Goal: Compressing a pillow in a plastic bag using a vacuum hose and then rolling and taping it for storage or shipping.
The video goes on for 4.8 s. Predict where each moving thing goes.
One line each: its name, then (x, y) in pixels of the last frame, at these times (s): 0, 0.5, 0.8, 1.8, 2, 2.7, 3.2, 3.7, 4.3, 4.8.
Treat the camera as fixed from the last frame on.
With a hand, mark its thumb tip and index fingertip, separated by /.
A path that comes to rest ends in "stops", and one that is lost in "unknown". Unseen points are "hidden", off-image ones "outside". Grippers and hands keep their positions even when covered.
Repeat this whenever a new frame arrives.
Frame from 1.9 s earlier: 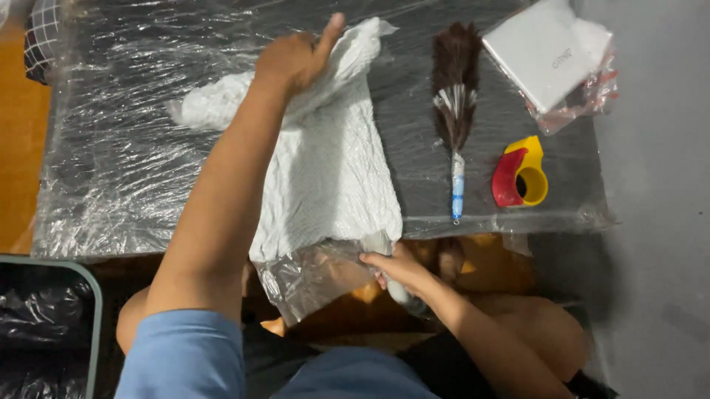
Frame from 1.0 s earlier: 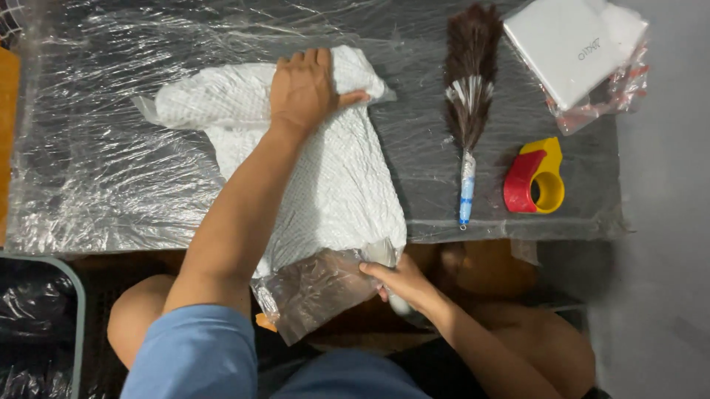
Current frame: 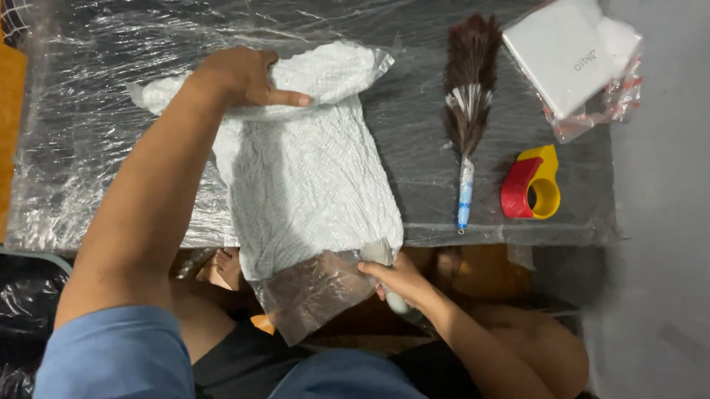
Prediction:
white pillow in clear plastic bag: (305, 155) (325, 156) (326, 152) (327, 168) (321, 168) (316, 160) (326, 171) (320, 180) (317, 183) (320, 189)
left hand: (306, 110)/(275, 62) (349, 115)/(301, 71) (350, 106)/(302, 65) (327, 136)/(307, 92) (329, 138)/(305, 103) (326, 136)/(311, 80) (325, 155)/(322, 120) (337, 179)/(325, 104) (347, 199)/(334, 140) (324, 190)/(345, 175)
right hand: (365, 270)/(367, 271) (362, 265)/(365, 270) (364, 265)/(365, 271) (362, 265)/(366, 269) (362, 265)/(367, 270) (359, 262)/(362, 265) (361, 260)/(362, 263) (359, 261)/(363, 267) (359, 261)/(362, 263) (359, 255)/(373, 256)

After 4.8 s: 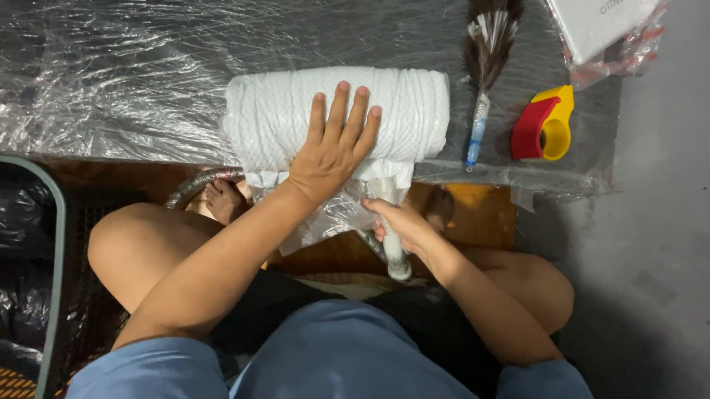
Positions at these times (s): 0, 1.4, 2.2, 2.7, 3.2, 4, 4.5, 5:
white pillow in clear plastic bag: (338, 124) (341, 123) (341, 117) (348, 100) (353, 83) (351, 75) (352, 66) (354, 64)
vacuum hose with white nozzle: (393, 246) (391, 242) (387, 248) (386, 234) stops
left hand: (349, 122)/(379, 104) (361, 134)/(383, 113) (363, 125)/(385, 99) (359, 122)/(390, 96) (387, 103)/(389, 18) (357, 91)/(383, 1) (366, 67)/outside (370, 72)/outside
right hand: (366, 202)/(376, 206) (364, 199)/(371, 205) (360, 193)/(367, 197) (366, 177)/(365, 184) (367, 174)/(369, 181) (365, 182)/(366, 182) stops

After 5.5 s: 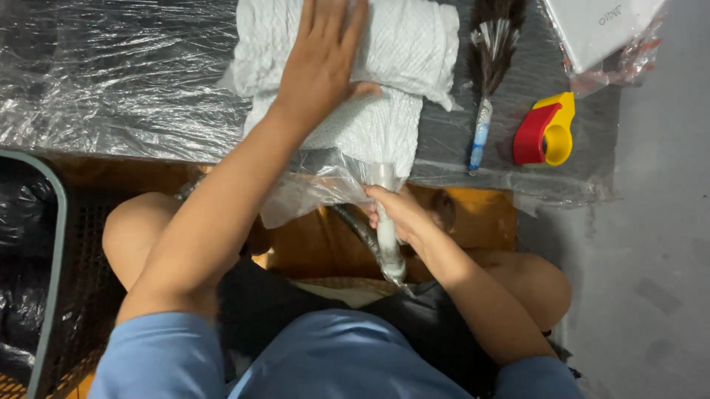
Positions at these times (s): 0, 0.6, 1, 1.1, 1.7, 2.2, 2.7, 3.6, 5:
white pillow in clear plastic bag: (353, 72) (338, 79) (333, 69) (330, 67) (333, 55) (333, 58) (332, 44) (338, 52) (336, 47)
vacuum hose with white nozzle: (387, 237) (375, 246) (369, 241) (367, 240) (363, 230) (357, 237) (281, 239) (346, 206) (275, 201)
left hand: (385, 93)/outside (389, 223)/(375, 209) (382, 221)/(381, 224) (382, 220)/(380, 221) (375, 224)/(376, 229) (366, 238)/(369, 242) (285, 247)/(298, 252) (318, 182)/(331, 186) (332, 185)/(347, 184)
right hand: (366, 191)/(363, 191) (361, 173)/(365, 188) (359, 165)/(359, 183) (361, 160)/(360, 178) (361, 142)/(360, 158) (353, 155)/(349, 167) (389, 142)/(388, 140) (382, 168)/(395, 178) (384, 164)/(394, 171)

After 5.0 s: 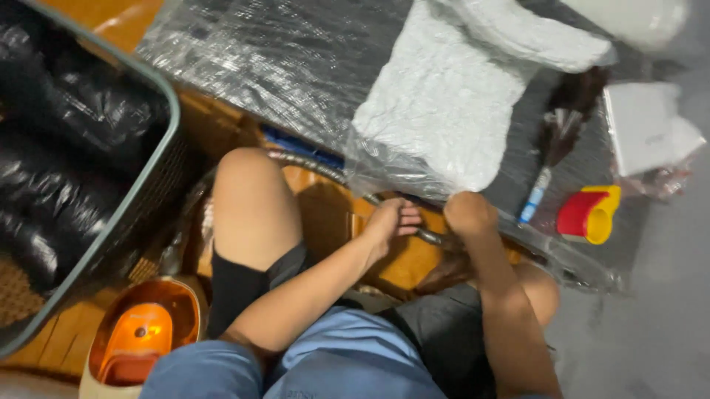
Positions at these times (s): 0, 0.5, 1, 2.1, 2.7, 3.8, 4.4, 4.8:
white pillow in clear plastic bag: (455, 89) (437, 96) (421, 112) (431, 88) (467, 82) (477, 87) (476, 91) (449, 73)
left hand: (402, 200)/(411, 206) (146, 292)/(134, 295) (148, 381)/(92, 382) (154, 391)/(106, 376) (352, 111)/(334, 99) (423, 107)/(389, 115) (426, 125)/(418, 114) (449, 133)/(424, 106)
right hand: (455, 199)/(457, 211) (447, 208)/(457, 214) (438, 204)/(455, 218) (443, 204)/(455, 215) (464, 213)/(461, 227) (498, 230)/(484, 243) (502, 230)/(488, 242) (504, 221)/(492, 231)

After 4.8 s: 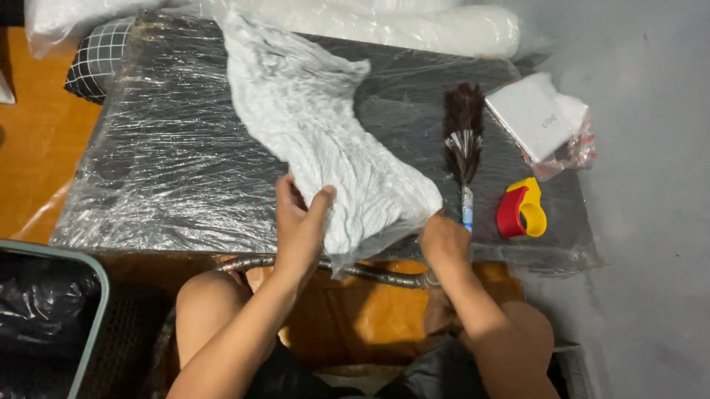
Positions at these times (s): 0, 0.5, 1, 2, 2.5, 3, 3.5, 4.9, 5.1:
white pillow in clear plastic bag: (322, 139) (297, 122) (336, 125) (387, 134) (390, 140) (250, 97) (352, 108) (348, 133) (350, 137)
left hand: (333, 191)/(308, 176) (355, 182)/(324, 143) (346, 166)/(342, 136) (336, 146)/(329, 152) (356, 141)/(345, 140) (378, 151)/(315, 108) (397, 182)/(377, 149) (360, 222)/(322, 174) (301, 193)/(265, 195)
right hand: (435, 229)/(433, 241) (396, 246)/(409, 235) (384, 242)/(395, 246) (397, 237)/(408, 251) (397, 241)/(408, 256) (386, 234)/(389, 240) (404, 205)/(409, 220) (407, 206)/(402, 225) (408, 206)/(405, 225)

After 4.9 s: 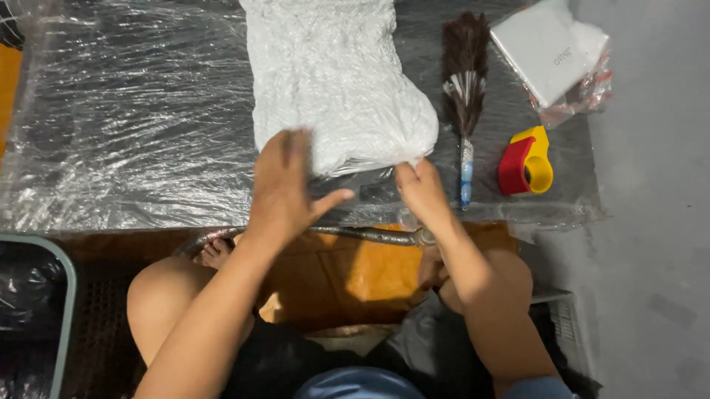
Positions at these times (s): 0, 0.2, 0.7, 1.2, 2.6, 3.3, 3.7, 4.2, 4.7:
white pillow in clear plastic bag: (333, 83) (335, 88) (327, 80) (327, 87) (330, 98) (329, 99) (331, 106) (333, 110) (338, 102)
left hand: (349, 188)/(303, 134) (280, 157)/(239, 159) (269, 134)/(255, 143) (255, 127)/(245, 135) (381, 161)/(388, 182) (389, 183)/(387, 192) (388, 197)/(391, 196) (391, 202)/(383, 198) (382, 199)/(380, 199)
right hand: (401, 167)/(396, 189) (403, 168)/(399, 189) (389, 172)/(389, 196) (376, 187)/(380, 206) (388, 194)/(402, 193) (397, 201)/(406, 188) (391, 206)/(388, 198) (368, 247)/(377, 214) (394, 214)/(397, 209)

